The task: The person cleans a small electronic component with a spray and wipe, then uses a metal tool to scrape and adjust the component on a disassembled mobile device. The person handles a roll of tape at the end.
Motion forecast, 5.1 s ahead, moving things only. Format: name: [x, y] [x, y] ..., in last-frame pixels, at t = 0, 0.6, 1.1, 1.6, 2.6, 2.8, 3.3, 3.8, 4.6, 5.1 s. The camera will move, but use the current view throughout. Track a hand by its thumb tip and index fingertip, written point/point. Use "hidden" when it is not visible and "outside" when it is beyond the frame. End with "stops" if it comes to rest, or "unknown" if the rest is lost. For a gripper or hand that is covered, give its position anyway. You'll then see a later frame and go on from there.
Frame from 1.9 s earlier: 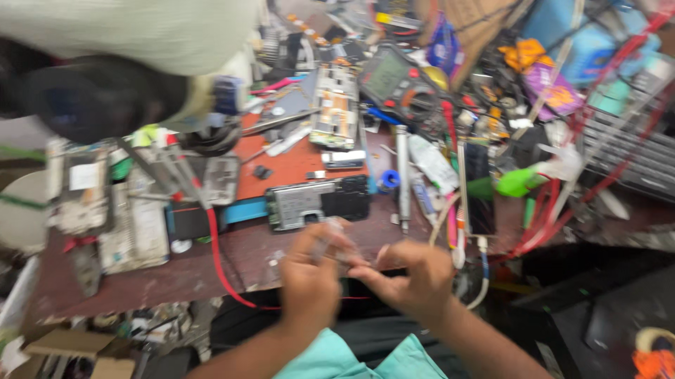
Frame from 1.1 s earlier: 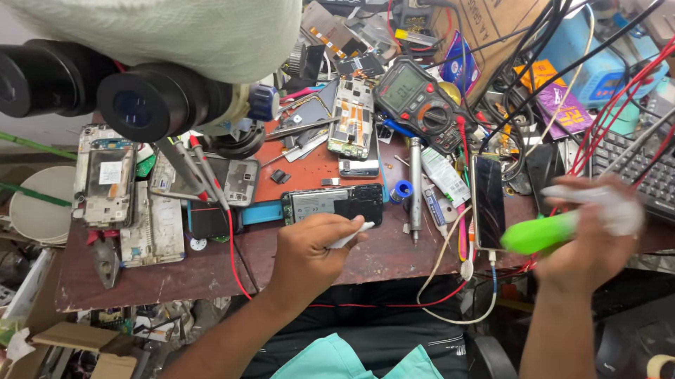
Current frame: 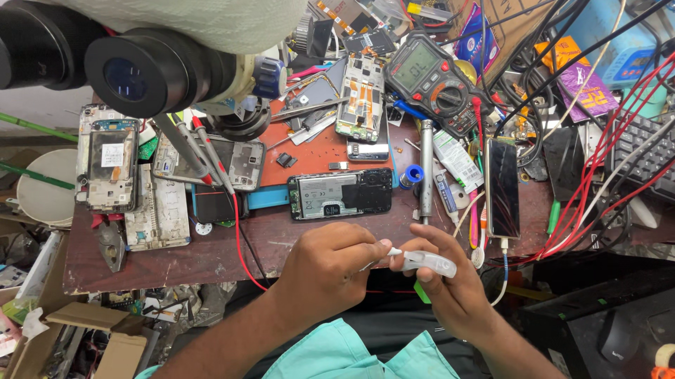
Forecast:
green spray bottle with white trigger: [426, 273] [426, 272] [427, 270] [427, 269] [426, 270] [427, 271] [438, 267] [565, 192] stops
metal tool tipped with white wipe: [376, 259] [390, 254] [391, 254] [393, 254] [394, 255] [393, 254] [393, 256] [329, 218] [376, 274] [366, 239]
left hand: [378, 258]/[389, 245] [372, 258]/[389, 248] [372, 257]/[389, 247] [374, 258]/[387, 248] [375, 259]/[388, 248] [375, 259]/[388, 250] [372, 260]/[387, 250] [342, 216]/[344, 202] [376, 241]/[374, 242] [342, 200]/[346, 201]
right hand: [422, 274]/[415, 230] [425, 279]/[421, 231] [426, 273]/[421, 241] [426, 271]/[422, 243] [425, 271]/[422, 246] [429, 275]/[425, 247] [446, 263]/[441, 237] [582, 177]/[609, 169] [382, 267]/[398, 253] [348, 226]/[344, 216]

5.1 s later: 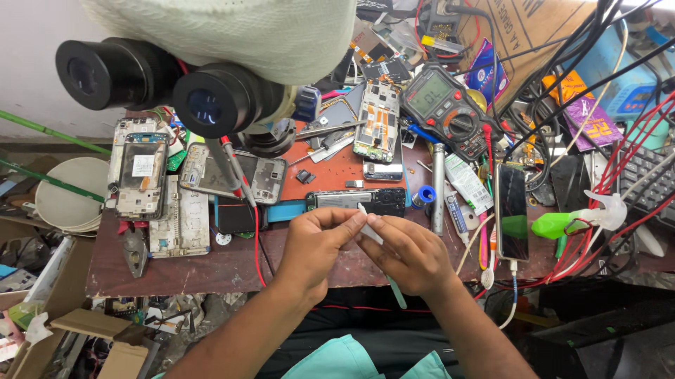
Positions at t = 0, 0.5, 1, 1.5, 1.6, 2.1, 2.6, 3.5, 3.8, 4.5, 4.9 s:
metal tool tipped with white wipe: [382, 256] [393, 254] [457, 214] [461, 220] [456, 230] [446, 229] [439, 233] [431, 236] stops
black phone with back cover removed: [355, 203] [355, 203] [353, 209] [360, 216] [362, 216] [359, 220] [367, 217] [362, 223] stops
left hand: [360, 217]/[363, 219] [359, 216]/[363, 214] [361, 221]/[350, 183] [367, 230]/[358, 211] [368, 229]/[357, 212] [365, 233]/[370, 222] [371, 230]/[363, 214] [370, 232]/[361, 218] stops
right hand: [365, 243]/[362, 233] [364, 231]/[367, 215] [427, 193]/[425, 180] [419, 211]/[416, 197] [413, 220]/[410, 208] [404, 226]/[421, 220] [395, 230]/[415, 224] [388, 229]/[407, 227] stops

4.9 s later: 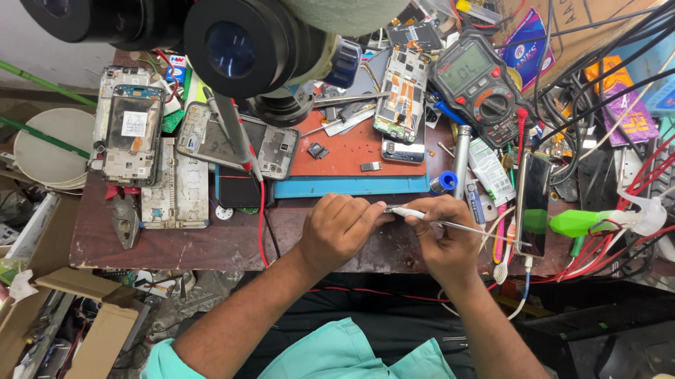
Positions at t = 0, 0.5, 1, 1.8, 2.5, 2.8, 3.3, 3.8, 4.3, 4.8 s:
metal tool tipped with white wipe: [454, 225] [452, 227] [450, 227] [469, 226] [431, 272] [432, 273] [428, 273] [431, 270] [536, 263] [457, 236]
black phone with back cover removed: [383, 208] [383, 210] [383, 208] [385, 209] [389, 210] [388, 211] [388, 212] [388, 211] [378, 189] [370, 195]
left hand: [388, 217]/[381, 204] [388, 216]/[381, 204] [387, 216]/[380, 203] [386, 217]/[380, 204] [383, 218]/[381, 205] [383, 217]/[381, 204] [382, 219]/[380, 204] [383, 219]/[381, 204] [383, 195]/[374, 176] [382, 215]/[372, 212]
right hand: [407, 215]/[428, 214] [407, 215]/[427, 214] [406, 214]/[426, 215] [415, 222]/[437, 218] [395, 242]/[414, 243] [395, 244]/[413, 244] [397, 242]/[414, 242] [398, 240]/[414, 241] [473, 235]/[510, 236] [418, 238]/[434, 233]

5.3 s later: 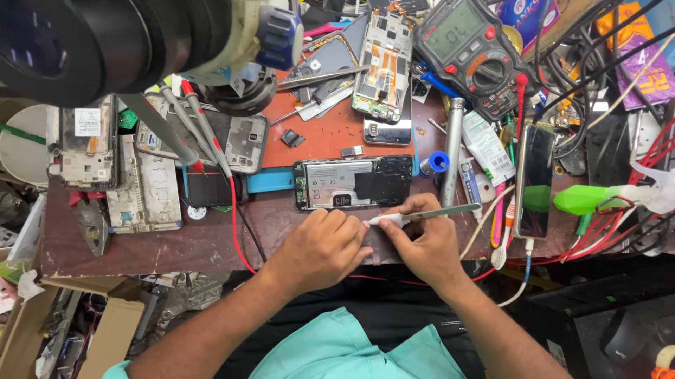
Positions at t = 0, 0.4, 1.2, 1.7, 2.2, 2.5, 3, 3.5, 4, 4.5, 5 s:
left hand: [368, 253]/[362, 226] [360, 247]/[360, 227] [356, 247]/[354, 233] [360, 248]/[351, 240] [357, 249]/[353, 238] [358, 249]/[354, 237] [358, 250]/[354, 237] [355, 251]/[358, 234] [356, 250]/[357, 232] [356, 250]/[355, 235] [355, 248]/[360, 230]

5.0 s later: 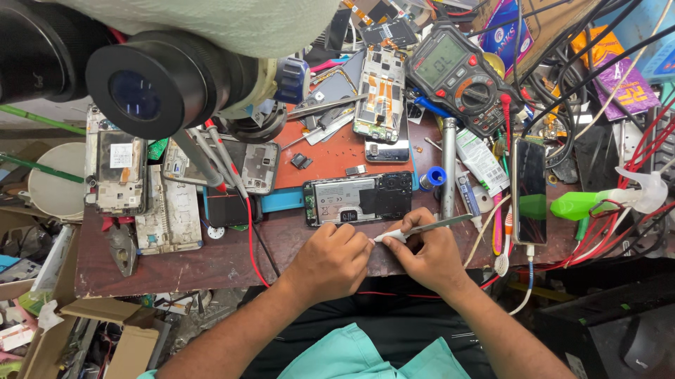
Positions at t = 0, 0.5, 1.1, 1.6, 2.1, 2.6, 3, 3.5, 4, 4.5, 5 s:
metal tool tipped with white wipe: [423, 228] [425, 228] [425, 226] [434, 223] [446, 244] [440, 244] [446, 241] [442, 235] [435, 231] stops
left hand: [364, 261]/[368, 243] [365, 256]/[365, 246] [366, 254]/[367, 245] [367, 249]/[366, 240] [379, 245]/[381, 233] [377, 241]/[380, 237] [372, 234]/[377, 231] [360, 222]/[372, 223] stops
right hand: [387, 240]/[406, 232] [390, 238]/[410, 229] [389, 237]/[410, 227] [398, 236]/[419, 225] [404, 241]/[432, 238] [398, 243]/[425, 238] [405, 236]/[432, 231] [401, 232]/[427, 227] [394, 230]/[420, 224] stops

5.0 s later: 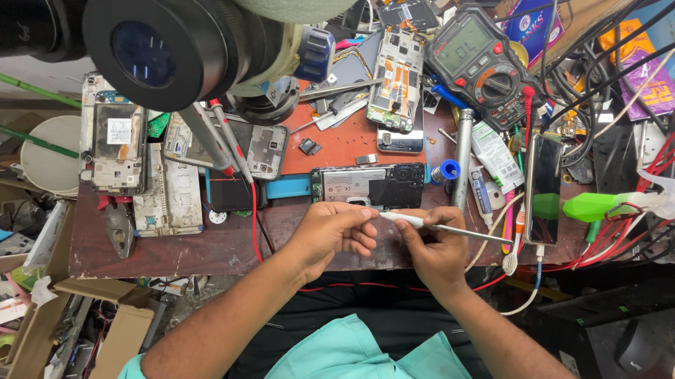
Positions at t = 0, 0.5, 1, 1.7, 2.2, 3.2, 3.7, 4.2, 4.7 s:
metal tool tipped with white wipe: [443, 227] [443, 230] [463, 232] [462, 235] [470, 240] [470, 234] [465, 235] [460, 234] [459, 233]
left hand: [365, 210]/[376, 217] [366, 211]/[377, 219] [364, 201]/[384, 206] [373, 185]/[423, 202] [382, 199]/[431, 218] [382, 222]/[390, 221] [385, 229]/[394, 232] stops
right hand: [402, 223]/[428, 219] [399, 225]/[426, 221] [422, 222]/[450, 219] [415, 229]/[443, 224] [409, 235]/[441, 227] [431, 222]/[458, 217] [421, 230]/[447, 220] [413, 232]/[439, 220] [413, 232]/[440, 220]

